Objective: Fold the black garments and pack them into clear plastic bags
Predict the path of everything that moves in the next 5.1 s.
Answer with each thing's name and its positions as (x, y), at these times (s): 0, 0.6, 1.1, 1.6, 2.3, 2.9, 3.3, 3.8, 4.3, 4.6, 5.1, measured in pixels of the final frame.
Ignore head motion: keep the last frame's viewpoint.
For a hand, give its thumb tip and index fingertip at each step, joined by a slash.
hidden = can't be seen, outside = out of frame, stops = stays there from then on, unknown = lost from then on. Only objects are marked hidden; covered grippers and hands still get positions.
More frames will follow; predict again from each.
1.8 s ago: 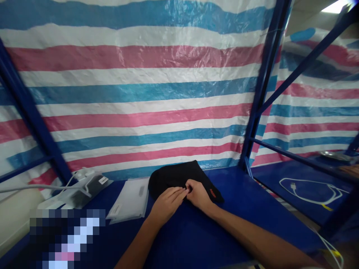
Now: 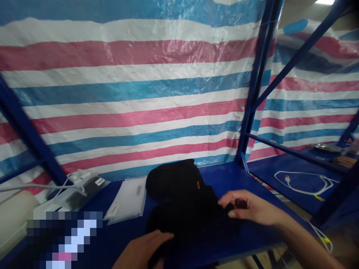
black garment: (188, 223) (185, 218) (196, 222) (174, 234) (180, 227) (181, 179) (181, 182) (179, 185) (181, 187) stops
right hand: (228, 213)/(220, 206) (204, 194)/(199, 188) (181, 239)/(177, 226) outside/(164, 261) (192, 214)/(193, 206) (192, 178)/(186, 177) (186, 187)/(189, 186) (184, 191)/(179, 187) (183, 186)/(180, 181) stops

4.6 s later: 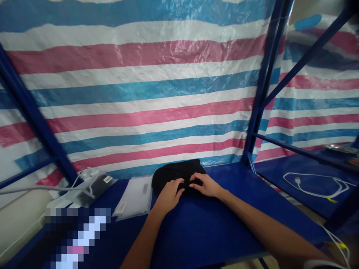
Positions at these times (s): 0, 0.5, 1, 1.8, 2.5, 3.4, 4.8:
clear plastic bag: (135, 197) (135, 197) (135, 197) (135, 197) (135, 197) (134, 197) (166, 182)
left hand: (182, 188)/(185, 181) (183, 190)/(184, 184) (183, 187)/(187, 178) (182, 190)/(183, 182) (183, 196)/(184, 179) (150, 190)/(148, 182) (177, 183)/(179, 179)
right hand: (191, 184)/(190, 180) (190, 184)/(188, 182) (190, 181)/(187, 176) (187, 189)/(185, 177) (187, 195)/(185, 179) (192, 185)/(192, 174) (187, 195)/(183, 180)

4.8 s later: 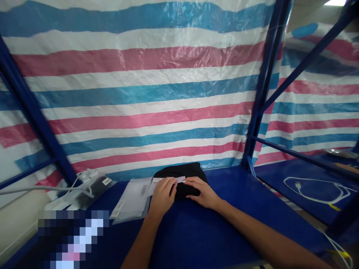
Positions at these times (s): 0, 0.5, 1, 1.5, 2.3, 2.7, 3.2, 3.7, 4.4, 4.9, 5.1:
black garment: (187, 191) (186, 190) (192, 185) (192, 186) (192, 186) (188, 189) (188, 188) (187, 180) stops
clear plastic bag: (165, 185) (168, 181) (174, 178) (165, 176) (181, 183) (177, 187) (181, 185) (185, 179) stops
left hand: (177, 186)/(179, 182) (175, 184)/(177, 184) (166, 184)/(167, 182) (163, 184)/(169, 178) (181, 192)/(184, 176) (178, 195)/(184, 178) (185, 192)/(190, 183) (186, 190)/(192, 184) (181, 189)/(184, 183) stops
right hand: (187, 198)/(183, 183) (188, 194)/(184, 182) (195, 187)/(192, 176) (193, 190)/(191, 177) (191, 191)/(188, 183) (191, 198)/(182, 187) (193, 190)/(186, 184) (196, 178)/(193, 172) (189, 191)/(186, 189) stops

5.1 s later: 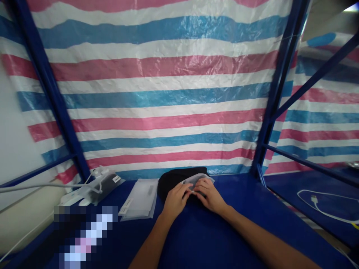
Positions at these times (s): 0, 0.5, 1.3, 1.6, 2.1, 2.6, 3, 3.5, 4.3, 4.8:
black garment: (194, 183) (190, 184) (189, 185) (190, 184) (145, 178) (118, 184) stops
clear plastic bag: (195, 182) (190, 184) (189, 184) (190, 184) (144, 176) (118, 183) stops
black garment: hidden hidden hidden hidden (184, 185) (184, 185) (188, 185) (187, 185) (189, 187) (192, 190)
left hand: (189, 191)/(193, 186) (182, 189)/(187, 186) (187, 190)/(188, 193) (181, 184)/(183, 185) (135, 173)/(134, 172) (118, 181)/(101, 181) (177, 183)/(180, 181) (176, 205)/(180, 187) (170, 188)/(175, 183) (176, 201)/(178, 198)
right hand: (196, 193)/(192, 192) (202, 189)/(200, 190) (206, 189)/(206, 192) (208, 186)/(207, 187) (204, 189)/(203, 189) (202, 190)/(202, 192) (201, 200)/(201, 194) (203, 190)/(202, 192) (214, 188)/(210, 187) (224, 201)/(220, 200)

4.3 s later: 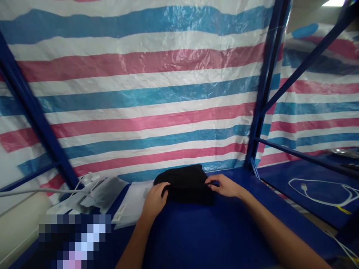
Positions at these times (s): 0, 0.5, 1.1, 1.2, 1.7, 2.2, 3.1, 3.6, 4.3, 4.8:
black garment: (185, 188) (188, 191) (189, 187) (189, 186) (183, 187) (179, 186) (195, 187) (190, 185) (191, 187) (199, 191)
left hand: (165, 190)/(170, 185) (172, 204)/(174, 200) (168, 182)/(166, 177) (165, 182)/(163, 178) (162, 189)/(161, 188) (159, 180)/(156, 179) (193, 184)/(197, 175) (183, 182)/(177, 172) (186, 182)/(181, 175) (180, 174)/(187, 174)
right hand: (209, 186)/(205, 186) (219, 199)/(216, 198) (206, 171)/(206, 170) (209, 169)/(209, 170) (203, 181)/(200, 179) (196, 193)/(191, 188) (200, 183)/(199, 180) (202, 185)/(200, 184) (202, 183)/(200, 176) (205, 178)/(202, 178)

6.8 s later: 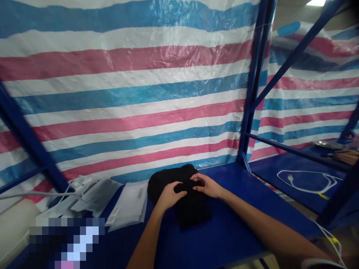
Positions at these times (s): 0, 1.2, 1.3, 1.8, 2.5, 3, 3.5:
left hand: (186, 192)/(186, 185) (184, 193)/(189, 194) (186, 196)/(190, 194) (189, 204)/(192, 194) (191, 208)/(195, 196) (188, 216)/(192, 197) (189, 206)/(192, 186)
right hand: (193, 189)/(191, 181) (190, 200)/(186, 200) (190, 200)/(188, 200) (189, 196)/(187, 189) (191, 201)/(187, 191) (190, 205)/(183, 196) (191, 204)/(185, 195)

